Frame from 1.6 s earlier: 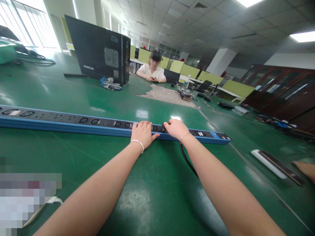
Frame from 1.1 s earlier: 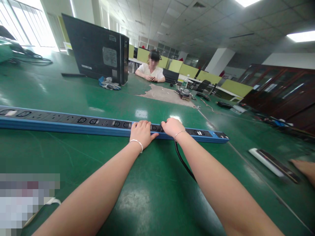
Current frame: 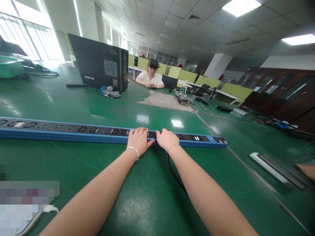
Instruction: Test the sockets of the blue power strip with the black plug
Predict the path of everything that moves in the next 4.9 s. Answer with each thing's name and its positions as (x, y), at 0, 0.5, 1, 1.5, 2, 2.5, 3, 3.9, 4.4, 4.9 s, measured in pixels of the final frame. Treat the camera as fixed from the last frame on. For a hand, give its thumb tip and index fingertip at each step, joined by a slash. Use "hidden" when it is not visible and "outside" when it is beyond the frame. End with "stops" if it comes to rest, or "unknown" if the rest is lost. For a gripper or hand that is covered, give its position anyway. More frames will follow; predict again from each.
black plug with cable: (158, 134) (165, 134) (165, 134) (167, 131) (133, 126) (133, 128) (133, 130) stops
left hand: (153, 140)/(149, 130) (166, 135)/(161, 133) (164, 135)/(161, 133) (168, 127)/(165, 124) (133, 124)/(130, 125) (133, 126)/(131, 127) (132, 128)/(131, 129) (136, 129)/(134, 128) stops
right hand: (158, 130)/(162, 134) (169, 137)/(167, 132) (167, 138)/(164, 132) stops

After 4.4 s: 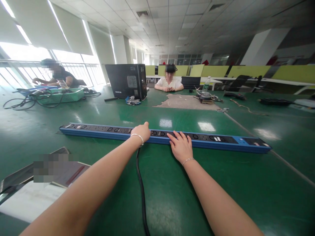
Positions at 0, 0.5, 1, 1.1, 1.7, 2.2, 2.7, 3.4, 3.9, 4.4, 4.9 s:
black plug with cable: (148, 132) (147, 131) (122, 121) (121, 125) (123, 128) (124, 129) (124, 128) (124, 116) (143, 129) (146, 130) (147, 132)
left hand: (148, 130)/(147, 129) (149, 130)/(145, 130) (124, 119)/(121, 120) (122, 124)/(119, 124) (125, 127)/(122, 127) (125, 128)/(123, 128) (126, 128)/(123, 128) (124, 116)/(121, 116) (143, 127)/(141, 128) (146, 129)/(145, 129) (148, 130)/(146, 130)

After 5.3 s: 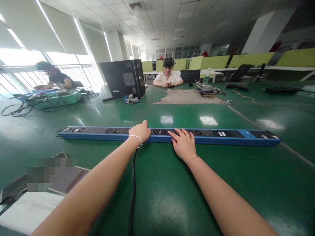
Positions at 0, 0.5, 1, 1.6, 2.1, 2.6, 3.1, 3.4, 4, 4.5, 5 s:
black plug with cable: (148, 130) (148, 130) (154, 121) (172, 130) (176, 131) (178, 131) (176, 132) (177, 131) (174, 131) stops
left hand: (148, 128)/(146, 128) (148, 129)/(146, 129) (153, 120)/(151, 121) (172, 126)/(170, 126) (175, 127)/(172, 125) (177, 128)/(174, 126) (174, 128)/(170, 125) (175, 128)/(172, 126) (176, 129)/(172, 129) (163, 138)/(158, 128) (164, 138)/(158, 128)
right hand: (174, 139)/(169, 133) (175, 139)/(180, 128) stops

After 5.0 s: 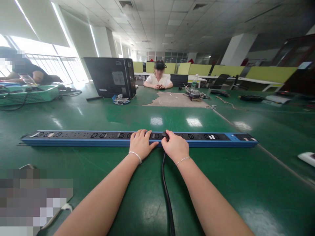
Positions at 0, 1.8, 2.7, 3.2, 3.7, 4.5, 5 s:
black plug with cable: (166, 136) (207, 123) (203, 133) (200, 135) (199, 136) (216, 125) (229, 134)
right hand: (166, 139)/(167, 133) (209, 126)/(208, 132) (204, 134)/(204, 130) (202, 135)/(202, 132) (201, 136)/(202, 132) (220, 128)/(221, 127) (231, 133)/(234, 134)

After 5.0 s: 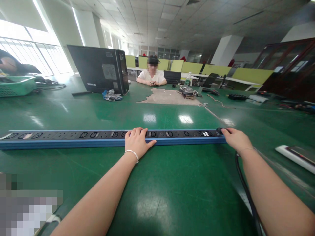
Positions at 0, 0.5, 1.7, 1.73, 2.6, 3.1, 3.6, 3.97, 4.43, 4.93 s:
black plug with cable: (221, 130) hidden (218, 132) (219, 132) (241, 116) (229, 130) (227, 130) (227, 131) stops

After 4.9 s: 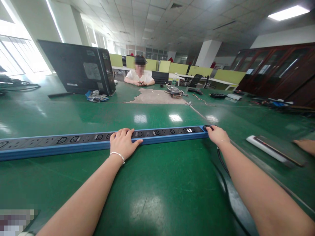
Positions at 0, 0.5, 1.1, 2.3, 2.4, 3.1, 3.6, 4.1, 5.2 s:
black plug with cable: (207, 128) (211, 119) (202, 126) (202, 128) (201, 128) (200, 128) (200, 129) (194, 122) (180, 129)
right hand: (207, 127)/(208, 128) (213, 119)/(213, 121) (203, 125)/(203, 127) (201, 128)/(203, 129) (201, 128)/(203, 129) (200, 129)/(202, 129) (201, 128)/(201, 130) (197, 120)/(197, 127) (179, 130)/(183, 134)

